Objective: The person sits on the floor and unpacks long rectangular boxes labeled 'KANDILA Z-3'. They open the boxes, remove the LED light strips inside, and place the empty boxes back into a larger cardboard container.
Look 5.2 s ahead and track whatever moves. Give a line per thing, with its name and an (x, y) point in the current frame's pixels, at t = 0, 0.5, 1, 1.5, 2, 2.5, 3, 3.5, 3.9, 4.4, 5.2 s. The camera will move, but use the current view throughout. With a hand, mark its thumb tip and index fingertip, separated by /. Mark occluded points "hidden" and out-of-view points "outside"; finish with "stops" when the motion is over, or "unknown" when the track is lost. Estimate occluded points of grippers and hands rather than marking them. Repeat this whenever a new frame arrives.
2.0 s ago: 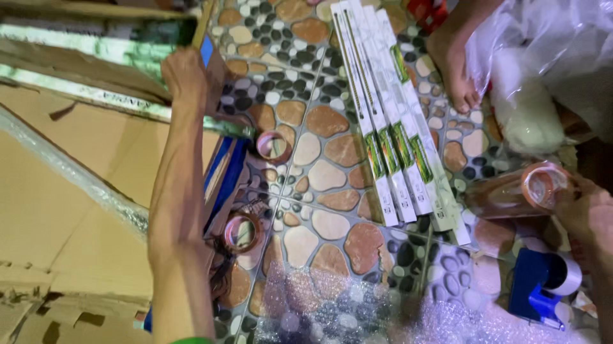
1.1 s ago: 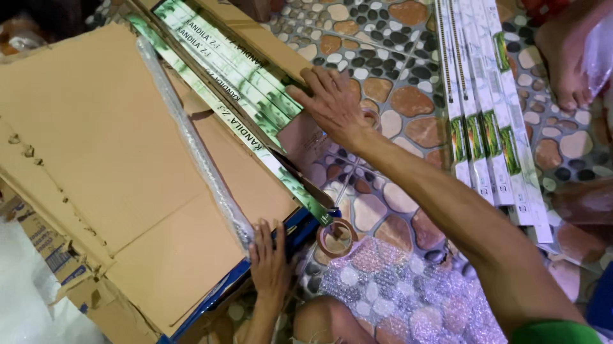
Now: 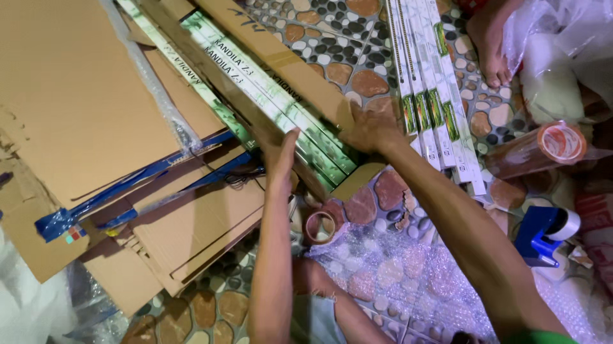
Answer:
large open cardboard carton: (263, 91) (291, 91) (333, 84) (331, 176) stops
long green-white KANDILA Z-3 box: hidden hidden hidden hidden hidden hidden hidden hidden hidden outside (287, 312)
bunch of KANDILA Z-3 boxes: (259, 91) (259, 91) (259, 91) (342, 88) (340, 87) (327, 178) (329, 262) (284, 279) outside outside outside
left hand: (299, 131)/(260, 133) (276, 141)/(261, 105) (282, 79)/(277, 45) (301, 169)/(288, 138) (321, 149)/(279, 131) (301, 309)/(259, 246) outside/(294, 338) outside/(291, 321) outside outside/(228, 340) (263, 293)/(259, 279)
right hand: (334, 140)/(350, 105) (355, 141)/(361, 144) (386, 137)/(381, 141) (341, 138)/(349, 136) (325, 139)/(353, 135) (316, 289)/(358, 253) outside outside outside outside outside

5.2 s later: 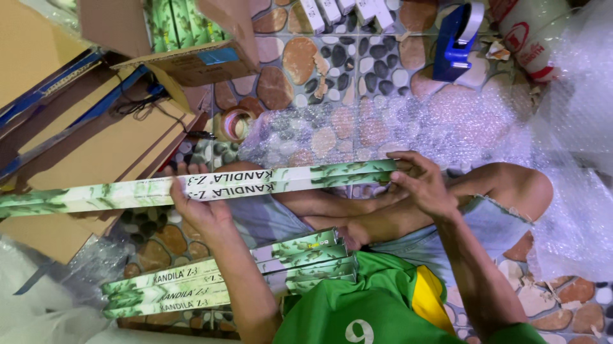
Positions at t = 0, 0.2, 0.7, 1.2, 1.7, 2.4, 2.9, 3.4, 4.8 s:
long green-white KANDILA Z-3 box: (192, 188) (194, 191) (191, 200) (192, 215) (202, 209) (197, 209) (201, 203) (200, 197) (232, 177)
left hand: (175, 186)/(170, 177) (159, 191)/(161, 182) (158, 194)/(163, 192) (151, 210)/(158, 211) (148, 196)/(155, 200) (144, 198)/(153, 202) (158, 196)/(165, 198) (165, 192)/(171, 195) (239, 187)/(241, 173)
right hand: (393, 182)/(389, 158) (381, 184)/(369, 175) (372, 210)/(365, 195) (371, 204)/(358, 195) (364, 209)/(356, 196) (354, 220)/(355, 208) (357, 210)/(363, 181) (358, 196)/(365, 183) (397, 168)/(387, 157)

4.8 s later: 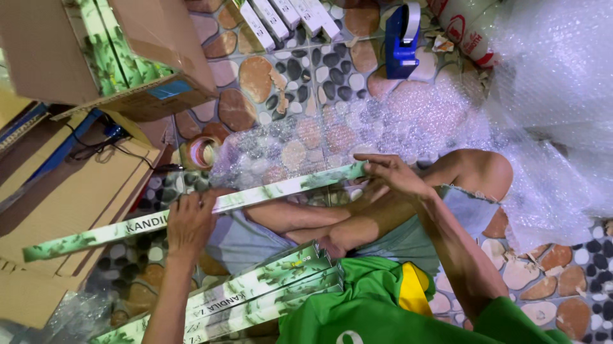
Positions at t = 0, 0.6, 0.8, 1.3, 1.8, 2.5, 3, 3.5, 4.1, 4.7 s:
long green-white KANDILA Z-3 box: (201, 208) (167, 214) (164, 218) (167, 224) (172, 223) (166, 229) (173, 227) (170, 232) (164, 236) (160, 237)
left hand: (214, 216)/(212, 201) (276, 214)/(272, 192) (310, 220)/(304, 187) (296, 209)/(298, 202) (300, 225)/(305, 189) (298, 199)/(294, 203) (295, 202)/(293, 202) (293, 208)/(293, 207) (302, 210)/(300, 210) (300, 213)/(299, 214)
right hand: (363, 171)/(354, 161) (347, 211)/(336, 179) (343, 213)/(332, 188) (349, 218)/(333, 195) (341, 221)/(327, 210) (332, 197)/(324, 190) (342, 214)/(340, 212) (334, 216)/(342, 213) (336, 228)/(339, 228) (340, 236)/(343, 233)

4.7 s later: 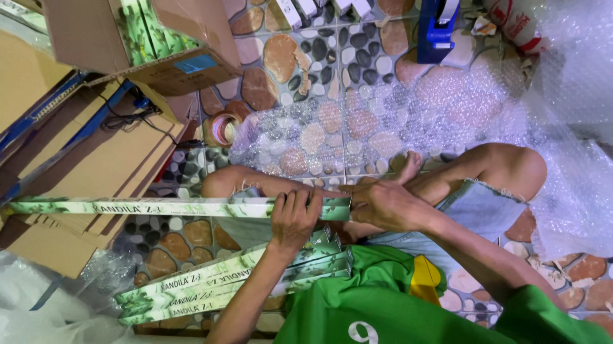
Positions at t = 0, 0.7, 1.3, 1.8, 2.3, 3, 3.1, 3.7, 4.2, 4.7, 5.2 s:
long green-white KANDILA Z-3 box: (180, 206) (184, 207) (150, 207) (61, 170) outside (50, 78) stops
long green-white KANDILA Z-3 box: hidden hidden hidden (227, 266) (227, 266) (227, 266) (230, 269) (238, 245) (269, 203) (256, 195) (323, 166)
LED light tube with black cord: hidden (354, 201) (372, 210) (385, 187) outside outside outside (247, 16) stops
left hand: (316, 198)/(315, 198) (305, 192)/(305, 206) (316, 196)/(312, 204) (264, 177)/(238, 192) (94, 140)/(77, 120) (181, 180)/(174, 170) (295, 261)/(291, 231) (314, 228)/(302, 207) (244, 230)/(228, 224) (246, 212)/(236, 203) (302, 174)/(304, 175)
right hand: (354, 224)/(357, 221) outside (376, 227)/(384, 217) (476, 207)/(485, 198) (381, 165)/(391, 153) (236, 19)/(255, 22) (223, 24)/(240, 1) (335, 208)/(329, 191) (390, 153)/(387, 130) (413, 129)/(412, 111) (483, 120)/(480, 108)

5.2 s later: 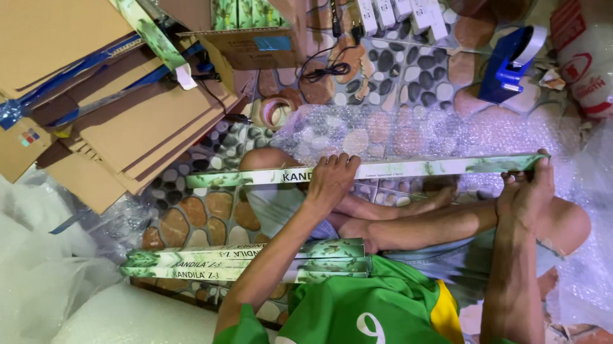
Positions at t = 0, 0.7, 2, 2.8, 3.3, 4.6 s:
long green-white KANDILA Z-3 box: (364, 171) (200, 120) (204, 174) (225, 176) (227, 187) (221, 190)
left hand: (349, 171)/(352, 173) (203, 102)/(193, 109) (182, 163)/(198, 165) (195, 167)/(207, 157) (198, 173)/(207, 165) (185, 169)/(197, 167)
right hand: (545, 165)/(543, 153) (369, 215)/(383, 178) (380, 234)/(379, 216) (409, 233)/(405, 212) (412, 229)/(405, 226) (395, 296)/(407, 255)

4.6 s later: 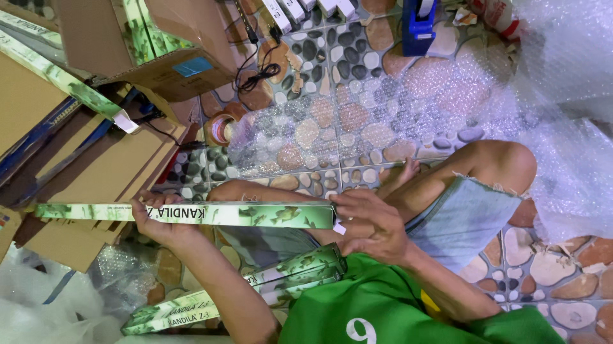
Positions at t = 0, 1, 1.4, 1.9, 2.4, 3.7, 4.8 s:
long green-white KANDILA Z-3 box: (182, 214) (183, 209) (184, 209) (176, 214) (175, 177) (160, 234) (160, 231)
left hand: (133, 203)/(144, 198) (158, 204)/(163, 196) (159, 205)/(165, 199) (144, 211)/(150, 204) (147, 199)/(137, 204) (151, 223)/(155, 222) (146, 220)/(150, 223)
right hand: (338, 257)/(337, 216) (342, 208)/(341, 196) (349, 204)/(345, 197) (337, 221)/(321, 203) (437, 133)/(394, 122) (314, 216)/(300, 217) (307, 232)/(302, 226)

